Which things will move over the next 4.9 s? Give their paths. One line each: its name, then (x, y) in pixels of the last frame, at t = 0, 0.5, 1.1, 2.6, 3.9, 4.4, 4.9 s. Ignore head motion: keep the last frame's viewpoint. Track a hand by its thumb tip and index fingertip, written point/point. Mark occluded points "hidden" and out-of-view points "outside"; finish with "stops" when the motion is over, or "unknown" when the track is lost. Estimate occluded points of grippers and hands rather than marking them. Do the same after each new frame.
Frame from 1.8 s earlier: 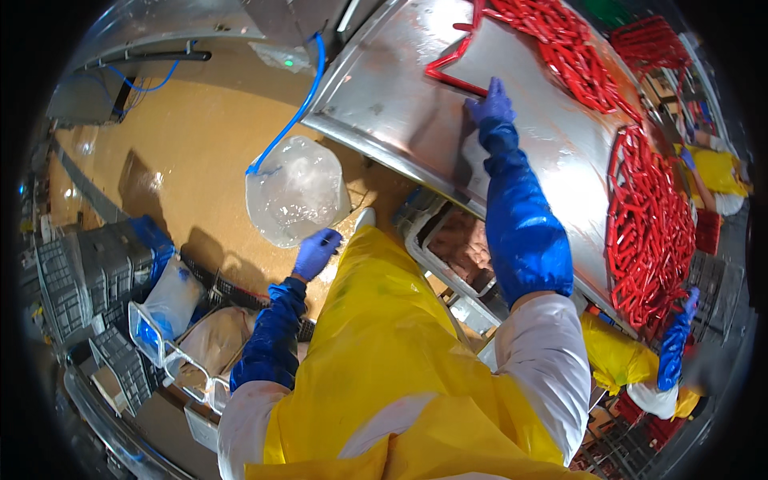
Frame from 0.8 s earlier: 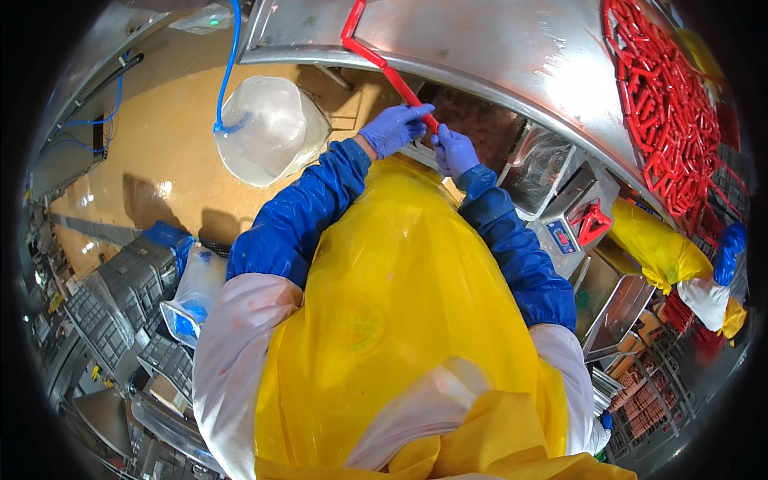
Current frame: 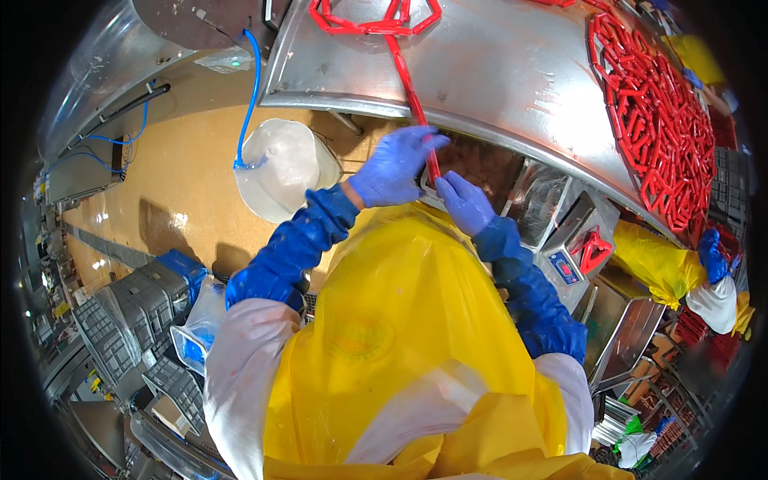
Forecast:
long chain of red sausages: (410, 96) (424, 63) (419, 79) (478, 60) (463, 77) (443, 74) (453, 67)
left hand: (430, 176)/(442, 156) (425, 79)/(419, 72) (246, 64)/(245, 69) (427, 68)/(431, 56) (468, 150)/(468, 139) (486, 122)/(483, 130) (489, 107)/(491, 105)
right hand: (435, 187)/(437, 189) (593, 159)/(581, 168) (526, 122)/(518, 125) (709, 193)/(702, 195) (528, 127)/(515, 125) (482, 133)/(480, 136) (482, 115)/(488, 96)

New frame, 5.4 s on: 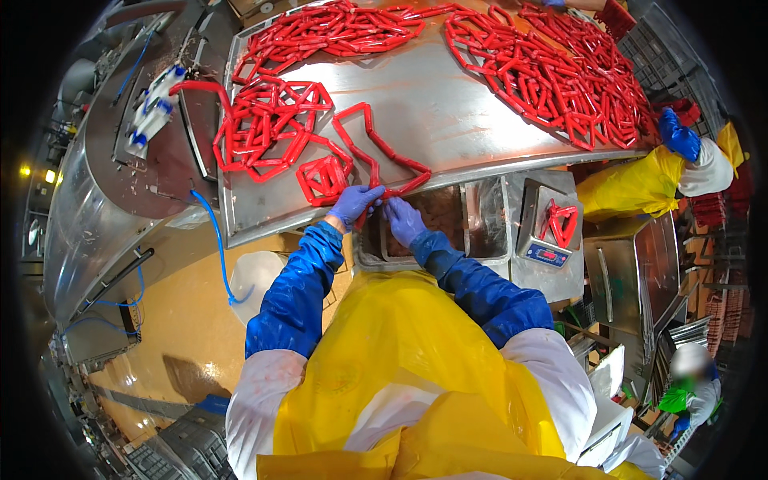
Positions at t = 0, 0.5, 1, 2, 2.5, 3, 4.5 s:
long chain of red sausages: (342, 162) (338, 156) (343, 158) (342, 160) (321, 126) (293, 128) (293, 128)
small bunch of red sausages: (559, 223) (559, 223) (559, 223) (559, 223) (559, 223) (559, 223) (575, 137)
left hand: (383, 188)/(383, 198) (382, 168)/(382, 175) (376, 192)/(377, 191) (392, 210)/(392, 187) (279, 304)/(275, 298) (277, 274)/(280, 279) (415, 279)/(418, 279)
right hand: (390, 210)/(388, 208) (382, 192)/(383, 186) (385, 191)/(382, 189) (413, 163)/(417, 164) (328, 137)/(333, 128) (321, 243)/(321, 236) (573, 147)/(570, 147)

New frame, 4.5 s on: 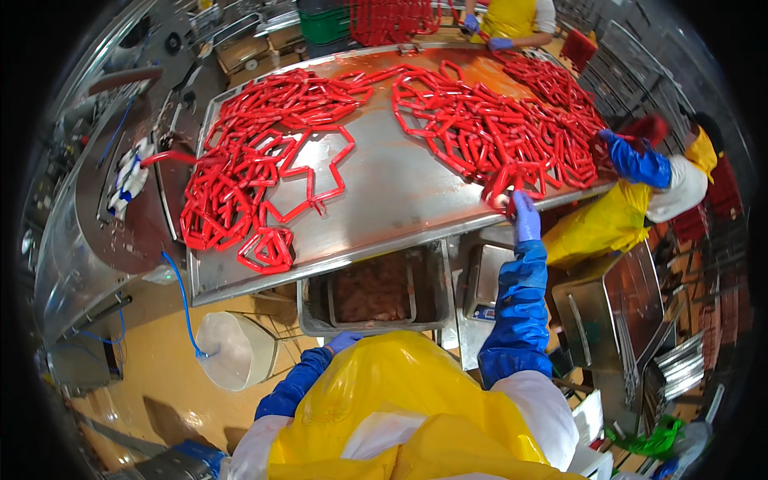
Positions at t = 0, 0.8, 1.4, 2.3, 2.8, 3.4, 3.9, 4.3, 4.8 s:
left hand: (364, 342)/(368, 342) (288, 337)/(291, 335) (232, 336)/(247, 328) (269, 339)/(268, 338) (270, 345)/(268, 342) (264, 347)/(260, 343) stops
right hand: (512, 200)/(511, 200) (390, 249)/(392, 234) (259, 312)/(263, 317) (355, 237)/(365, 235) (355, 240)/(366, 239) (352, 240)/(360, 237) (308, 259)/(323, 248) (288, 217)/(299, 203) (336, 271)/(343, 249)

